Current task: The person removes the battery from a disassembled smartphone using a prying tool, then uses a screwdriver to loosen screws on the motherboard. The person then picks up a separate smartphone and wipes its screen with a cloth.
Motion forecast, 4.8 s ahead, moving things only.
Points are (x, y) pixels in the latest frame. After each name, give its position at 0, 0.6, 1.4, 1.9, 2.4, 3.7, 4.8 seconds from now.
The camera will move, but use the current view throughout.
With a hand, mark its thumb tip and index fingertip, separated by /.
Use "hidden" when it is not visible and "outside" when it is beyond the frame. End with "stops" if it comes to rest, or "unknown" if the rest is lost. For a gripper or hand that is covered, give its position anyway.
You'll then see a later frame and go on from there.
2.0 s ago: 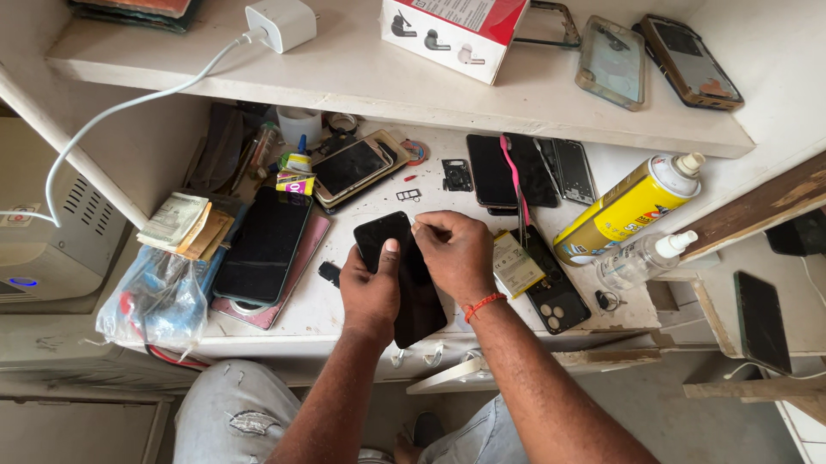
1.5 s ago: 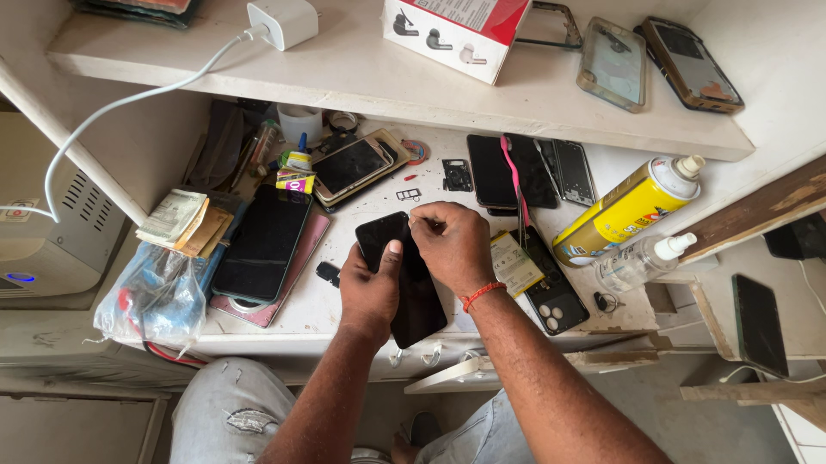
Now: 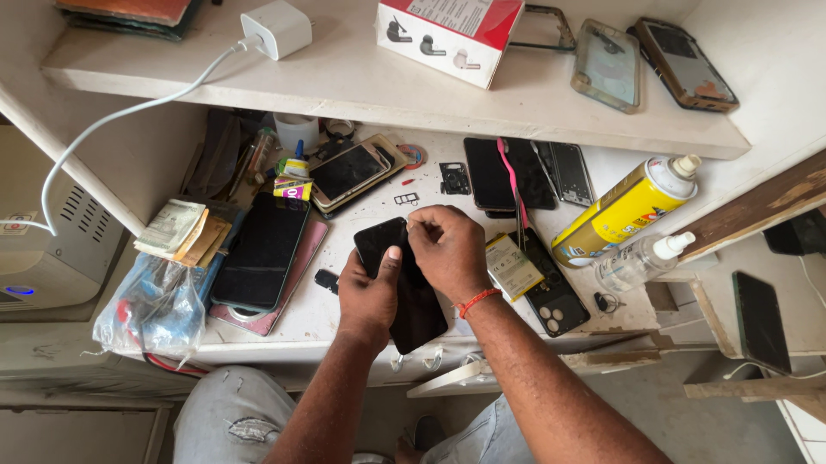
right hand: (415, 226)/(412, 223) (419, 229)/(417, 224) (416, 237)/(416, 233) (427, 268)/(425, 263) (436, 295)/(435, 291) (448, 337)/(449, 327) (457, 306)/(457, 302)

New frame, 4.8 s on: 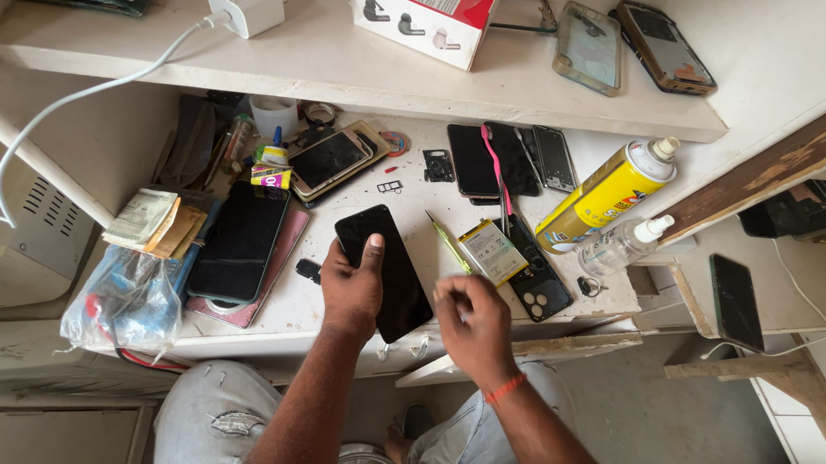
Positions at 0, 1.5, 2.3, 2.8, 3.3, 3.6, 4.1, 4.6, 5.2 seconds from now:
left hand: (379, 239)/(375, 236) (380, 238)/(377, 232) (380, 239)/(377, 235) (377, 240)/(374, 238) (377, 239)/(373, 237) (376, 238)/(373, 238) (372, 237)/(372, 235) (360, 231)/(362, 222) (366, 237)/(369, 248)
right hand: (443, 294)/(442, 290) (398, 216)/(396, 212) (399, 219)/(397, 215) (409, 252)/(407, 247) (428, 299)/(425, 293) (435, 317)/(433, 307) (448, 322)/(450, 313) (423, 270)/(426, 268) (418, 254)/(418, 250)

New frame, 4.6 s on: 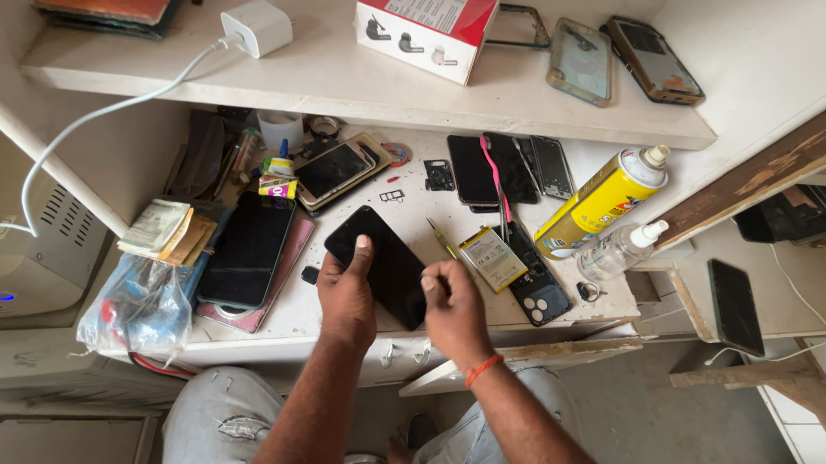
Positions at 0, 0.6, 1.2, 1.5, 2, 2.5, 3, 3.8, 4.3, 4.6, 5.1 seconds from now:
black smartphone: (382, 267) (390, 292) (389, 301) stops
left hand: (363, 239)/(365, 231) (369, 244)/(372, 256) (388, 285)/(375, 276) (379, 289)/(365, 276) stops
right hand: (425, 277)/(427, 275) (419, 261)/(420, 258) (445, 256)/(447, 249) (438, 262)/(443, 254) (438, 258)/(437, 251) stops

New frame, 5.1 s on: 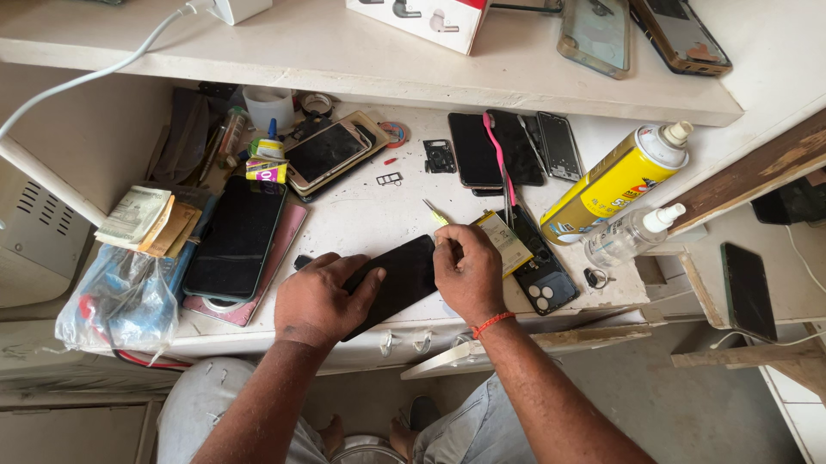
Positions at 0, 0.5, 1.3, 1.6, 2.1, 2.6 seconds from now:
right hand: (440, 242)/(439, 234) (441, 242)/(440, 235) (441, 242)/(438, 237) (439, 251)/(438, 245) (448, 267)/(449, 260) (454, 268)/(456, 250)

